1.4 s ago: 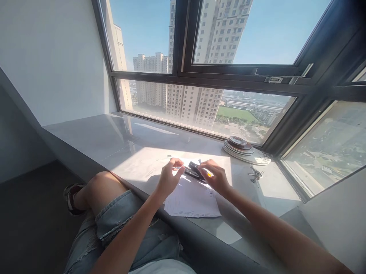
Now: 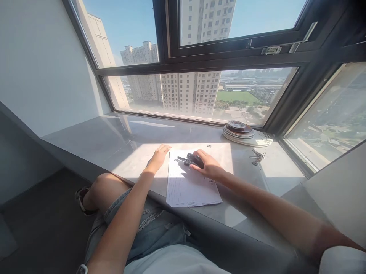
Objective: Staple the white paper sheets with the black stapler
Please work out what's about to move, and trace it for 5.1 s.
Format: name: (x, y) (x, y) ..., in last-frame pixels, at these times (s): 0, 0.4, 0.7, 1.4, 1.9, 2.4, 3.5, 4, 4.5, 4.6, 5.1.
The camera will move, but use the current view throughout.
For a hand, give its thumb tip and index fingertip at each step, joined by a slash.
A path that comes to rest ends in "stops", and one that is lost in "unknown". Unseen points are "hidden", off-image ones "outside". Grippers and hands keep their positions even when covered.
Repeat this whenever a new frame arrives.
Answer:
black stapler: (194, 161) (193, 160) (193, 160) (196, 160) (197, 159) (194, 161) (167, 178) stops
white paper sheets: (192, 180) (192, 180) (192, 180) (192, 180) (192, 180) (192, 180) (181, 172) (199, 172) (167, 176) (167, 176) (199, 187)
left hand: (168, 149)/(171, 150) (175, 153)/(181, 149) (183, 159)/(186, 156) (184, 160)/(188, 158) (180, 167)/(180, 152) unknown
right hand: (193, 162)/(193, 158) (195, 165)/(192, 156) (196, 164)/(191, 156) (195, 164)/(192, 156) (195, 164)/(191, 156) (194, 166)/(191, 157) (188, 151)/(188, 149) (207, 152)/(205, 144) (165, 151)/(165, 149) (164, 151)/(164, 149) (197, 159)/(191, 153)

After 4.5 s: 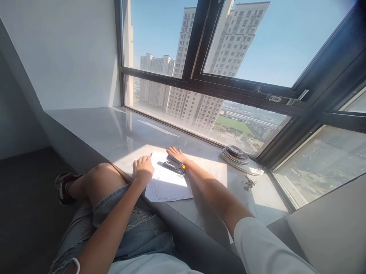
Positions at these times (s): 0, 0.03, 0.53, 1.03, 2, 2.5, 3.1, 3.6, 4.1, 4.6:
black stapler: (175, 165) (175, 165) (175, 165) (197, 174) (219, 177) (216, 177) (213, 178) (213, 179) (211, 181) (209, 180)
white paper sheets: (168, 180) (168, 180) (196, 197) (191, 189) (192, 183) stops
left hand: (147, 164)/(152, 161) (147, 164)/(152, 161) (152, 165)/(157, 162) (187, 187)/(185, 174) (184, 182)/(183, 174) (187, 187)/(185, 178) (184, 187)/(193, 186) (186, 189)/(201, 190) (187, 189)/(206, 190) (185, 190)/(206, 188)
right hand: (168, 156)/(168, 154) (168, 156)/(167, 154) (196, 171)/(191, 164) (200, 168)/(199, 168) (219, 183)/(216, 176) unknown

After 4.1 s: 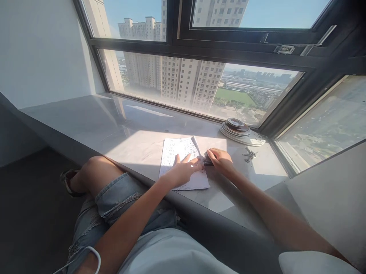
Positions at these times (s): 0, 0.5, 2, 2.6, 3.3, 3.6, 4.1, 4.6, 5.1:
black stapler: (209, 158) (206, 158) (205, 159) (213, 145) (195, 156) (195, 158) (195, 158) (196, 159) (193, 155)
left hand: (185, 170)/(205, 168) (184, 170)/(205, 165) (186, 170)/(202, 167) (190, 164)/(199, 164) (176, 160)/(182, 158) (177, 160)/(182, 156) (182, 163)/(180, 150) (182, 164)/(180, 150) (182, 160)/(180, 148)
right hand: (207, 151)/(214, 159) (206, 151)/(207, 159) (203, 155)/(203, 156) (210, 148)/(213, 145) (193, 161)/(197, 161) (201, 158)/(195, 153) (205, 161)/(194, 153) (198, 165)/(195, 159) (205, 160)/(194, 154)

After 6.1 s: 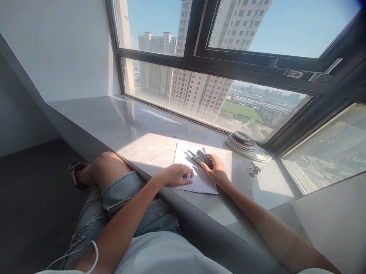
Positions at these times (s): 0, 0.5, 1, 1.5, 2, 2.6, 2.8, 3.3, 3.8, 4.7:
left hand: (192, 182)/(191, 179) (192, 176)/(193, 178) (194, 172)/(192, 169) (174, 139)/(177, 137) (175, 139)/(178, 139) (185, 147)/(188, 147) (189, 151)/(191, 152) (193, 153)/(193, 156) (189, 149)/(192, 145) (179, 153)/(184, 149)
right hand: (203, 162)/(205, 158) (194, 178)/(191, 172) (198, 173)/(195, 174) (221, 157)/(218, 156) (221, 157)/(219, 155) (221, 157)/(217, 155) (221, 157)/(217, 155) (221, 158)/(218, 156) (223, 157)/(220, 154) (201, 163)/(202, 162)

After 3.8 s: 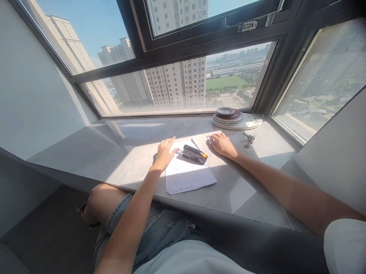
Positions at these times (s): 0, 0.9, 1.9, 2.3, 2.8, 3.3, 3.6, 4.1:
black stapler: (194, 155) (191, 155) (151, 169) stops
white paper sheets: (189, 168) (189, 168) (218, 174) (179, 170) (161, 172) (160, 170) (161, 169) (167, 170)
left hand: (177, 148)/(179, 142) (169, 156)/(173, 150) (157, 158)/(164, 154) (136, 161)/(142, 156) stops
right hand: (213, 141)/(210, 140) (193, 158)/(194, 156) (202, 145)/(202, 141) (172, 147)/(171, 141) (157, 149)/(158, 141) (161, 147)/(166, 141) (164, 146)/(168, 139) (169, 145)/(170, 140)

